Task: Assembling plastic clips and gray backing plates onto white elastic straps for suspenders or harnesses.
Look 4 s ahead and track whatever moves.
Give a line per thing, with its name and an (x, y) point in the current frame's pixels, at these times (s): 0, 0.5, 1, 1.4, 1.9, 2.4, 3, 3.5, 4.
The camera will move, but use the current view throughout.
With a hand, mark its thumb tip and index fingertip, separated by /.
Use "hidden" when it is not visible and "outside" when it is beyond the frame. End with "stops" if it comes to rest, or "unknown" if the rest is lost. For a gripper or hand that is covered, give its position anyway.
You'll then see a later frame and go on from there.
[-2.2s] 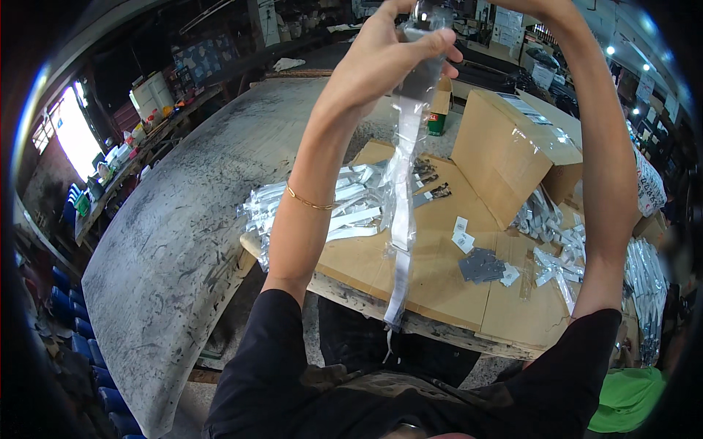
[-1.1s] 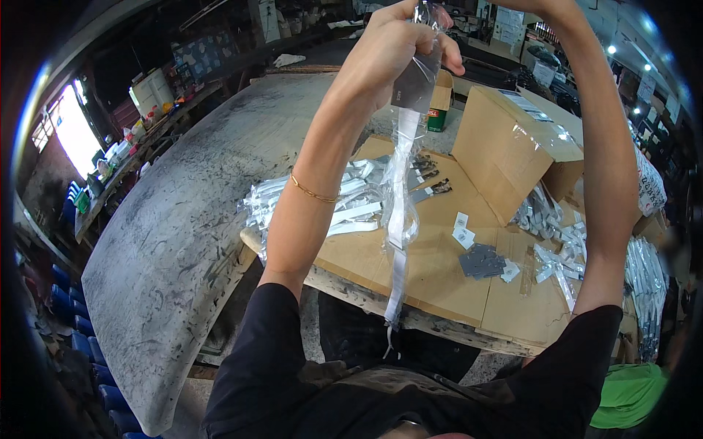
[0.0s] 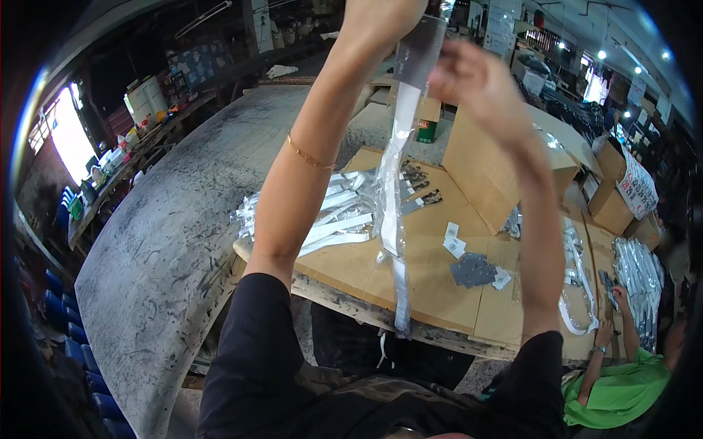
white suspenders in clear plastic sleeve: (390, 176) (400, 154) (398, 164) (395, 165) (400, 168) (399, 183) (399, 184) (413, 196) (417, 201)
left hand: outside outside outside/(429, 3) outside/(420, 7) (408, 14)/(424, 27) (406, 64)/(432, 76) (407, 65)/(445, 84) (415, 83)/(451, 100) (430, 94)/(453, 105)
right hand: (425, 77)/(421, 49) (439, 8)/(420, 12) outside outside outside (412, 4)/(419, 7) (428, 1)/(432, 13) (428, 30)/(434, 43) (443, 27)/(437, 45)

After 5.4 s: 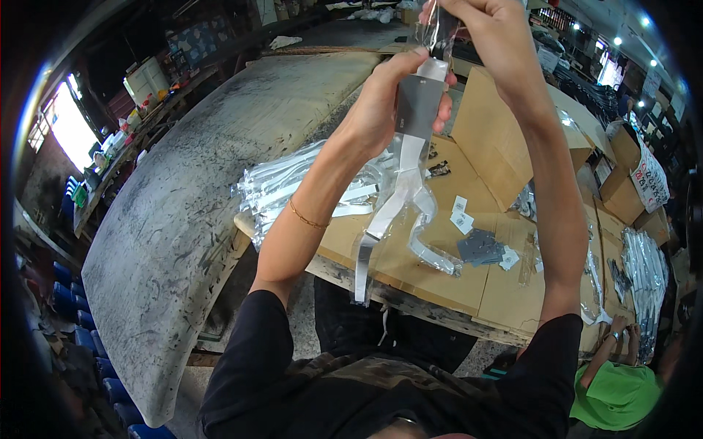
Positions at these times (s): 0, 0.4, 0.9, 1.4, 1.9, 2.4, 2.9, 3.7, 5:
white suspenders in clear plastic sleeve: (409, 181) (405, 180) (403, 178) (397, 189) (402, 200) (399, 190) (397, 107) (333, 160) hidden
left hand: (421, 69)/(450, 89) (408, 68)/(429, 65) (431, 104)/(439, 112) (399, 76)/(434, 104) (413, 93)/(437, 114) (348, 247)/(439, 213) (330, 320)/(344, 308) (272, 187)/(264, 163) (420, 280)/(421, 275)
right hand: outside/(429, 20) outside/(420, 27) outside/(415, 4) (389, 11)/(392, 40) (391, 14)/(393, 53) outside outside (420, 141)/(430, 142) (561, 279)/(561, 279)

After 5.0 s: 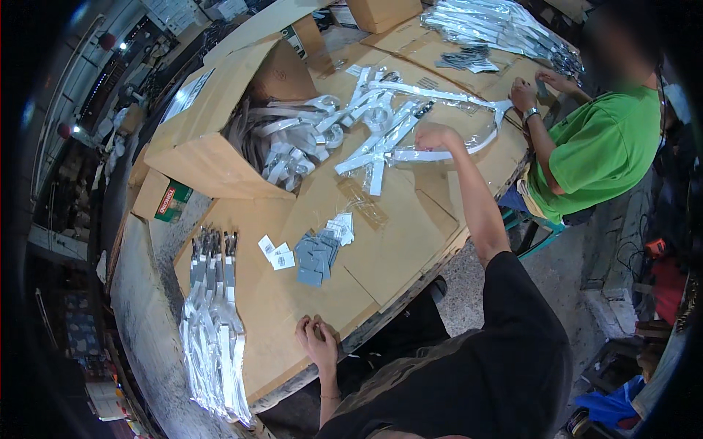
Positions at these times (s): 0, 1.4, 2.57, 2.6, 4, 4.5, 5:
white suspenders in clear plastic sleeve: (401, 155) (262, 39) outside (315, 435) (308, 372) (312, 375) (306, 387)
gray card tag: hidden hidden (294, 290) (305, 283) (274, 338) (283, 344) (276, 332)
left hand: (322, 327)/(317, 323) (322, 319)/(316, 316) (267, 412)/(260, 404) (272, 407)/(263, 399) (269, 339)/(265, 329) (278, 345)/(271, 338) (266, 359)/(290, 341)

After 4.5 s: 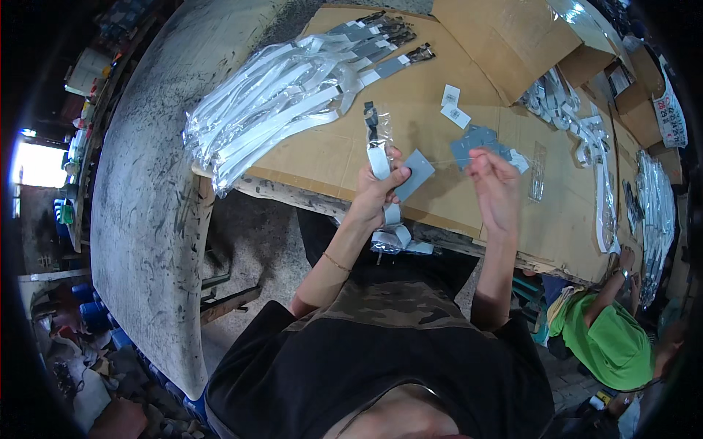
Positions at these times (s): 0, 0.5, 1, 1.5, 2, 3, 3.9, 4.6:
white suspenders in clear plastic sleeve: (393, 227) (392, 234) (393, 223) (385, 211) (383, 214) (394, 223) (413, 233) (404, 223)
gray card tag: (414, 175) (454, 166) (457, 113) (456, 111) (454, 130) (451, 161) (464, 213) (451, 222)
left hand: (407, 170)/(399, 156) (402, 169)/(429, 182) (409, 205)/(418, 186) (418, 115)/(435, 119) (400, 149)/(414, 156) (418, 137)/(428, 138) (438, 154)/(448, 165) (433, 168)/(443, 169)
right hand: (473, 165)/(465, 151) (459, 96)/(446, 107) (441, 84)/(438, 83) (440, 47)/(437, 51) (440, 39)/(437, 44) (449, 132)/(444, 109) (468, 158)/(452, 136) (466, 167)/(452, 168)

